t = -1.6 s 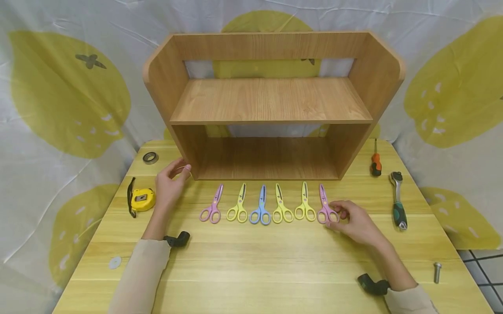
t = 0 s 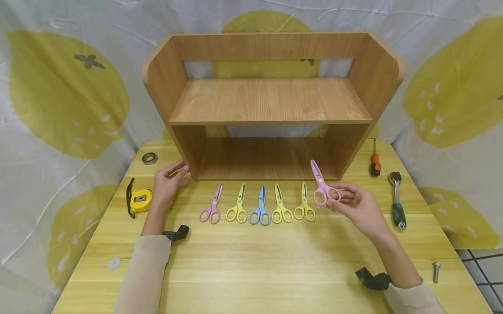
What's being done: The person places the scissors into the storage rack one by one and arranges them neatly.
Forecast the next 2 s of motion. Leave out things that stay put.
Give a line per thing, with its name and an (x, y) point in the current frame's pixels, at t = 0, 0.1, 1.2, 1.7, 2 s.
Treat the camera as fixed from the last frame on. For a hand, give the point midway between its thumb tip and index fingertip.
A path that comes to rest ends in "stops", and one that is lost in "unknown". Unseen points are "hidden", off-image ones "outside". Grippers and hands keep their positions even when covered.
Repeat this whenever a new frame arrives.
pink scissors: (322, 186) (320, 182) (254, 102) (217, 95) (205, 96)
right hand: (324, 195) (323, 192) (252, 109) (214, 100) (198, 100)

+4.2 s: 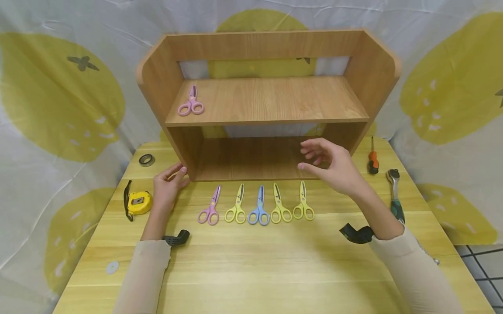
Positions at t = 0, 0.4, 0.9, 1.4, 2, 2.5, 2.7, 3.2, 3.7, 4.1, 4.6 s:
yellow scissors: (303, 204) (303, 204) (303, 204) (303, 204) (303, 206) (304, 204) (304, 203) (303, 192) (295, 172) (276, 137) (251, 107)
right hand: (295, 156) (314, 183) (314, 200) (304, 210) (301, 215) (304, 210) (305, 209) (305, 201) (300, 183) (281, 147) (251, 115)

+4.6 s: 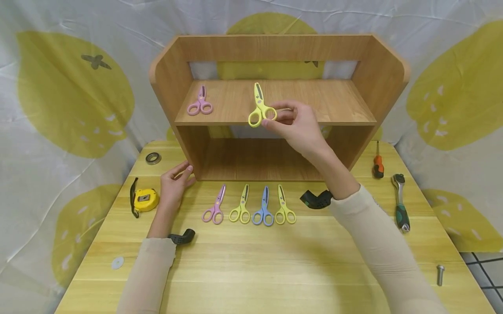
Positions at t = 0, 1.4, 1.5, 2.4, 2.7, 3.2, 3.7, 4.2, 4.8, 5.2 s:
yellow scissors: (261, 107) (229, 103) stops
right hand: (260, 115) (225, 108) (225, 109) (261, 128) (274, 153) (286, 186) (287, 206) (283, 213) stops

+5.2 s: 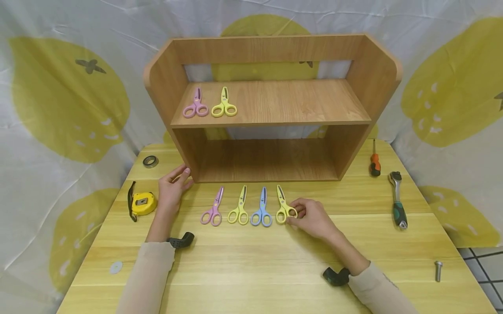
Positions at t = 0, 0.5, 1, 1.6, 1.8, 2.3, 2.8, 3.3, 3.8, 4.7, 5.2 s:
yellow scissors: (284, 208) (288, 204) (289, 192) (292, 140) (286, 120) (268, 99) (256, 98) (251, 101) stops
right hand: (283, 215) (288, 212) (291, 201) (294, 152) (288, 130) (266, 106) (254, 101) (248, 105) (250, 108) (284, 142) (280, 187)

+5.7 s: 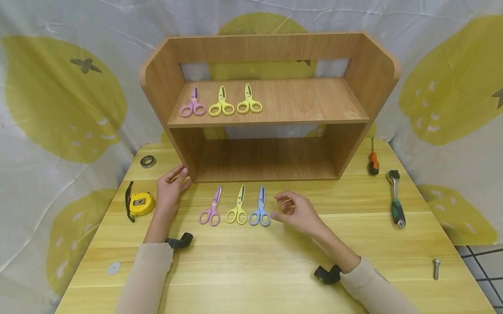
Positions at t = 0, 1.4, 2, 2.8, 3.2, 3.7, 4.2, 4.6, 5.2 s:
blue scissors: (260, 209) (261, 208) (264, 209) (274, 191) (281, 175) (296, 126) (288, 100) (282, 96) (277, 99)
right hand: (268, 208) (258, 219) (262, 217) (273, 200) (282, 186) (297, 138) (287, 107) (281, 100) (276, 103)

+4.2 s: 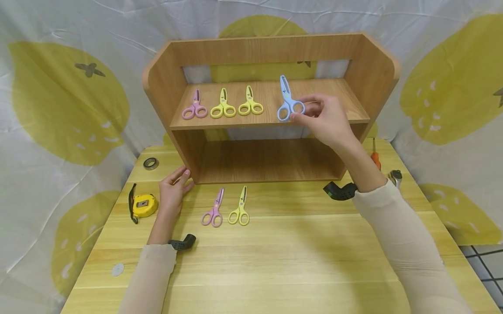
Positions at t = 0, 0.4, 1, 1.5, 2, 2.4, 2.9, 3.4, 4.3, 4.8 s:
blue scissors: (288, 101) (283, 98) (278, 101) stops
right hand: (288, 108) (281, 101) (277, 104) (277, 107) (287, 109) (284, 146) (257, 198) (245, 213) (236, 221) (239, 218)

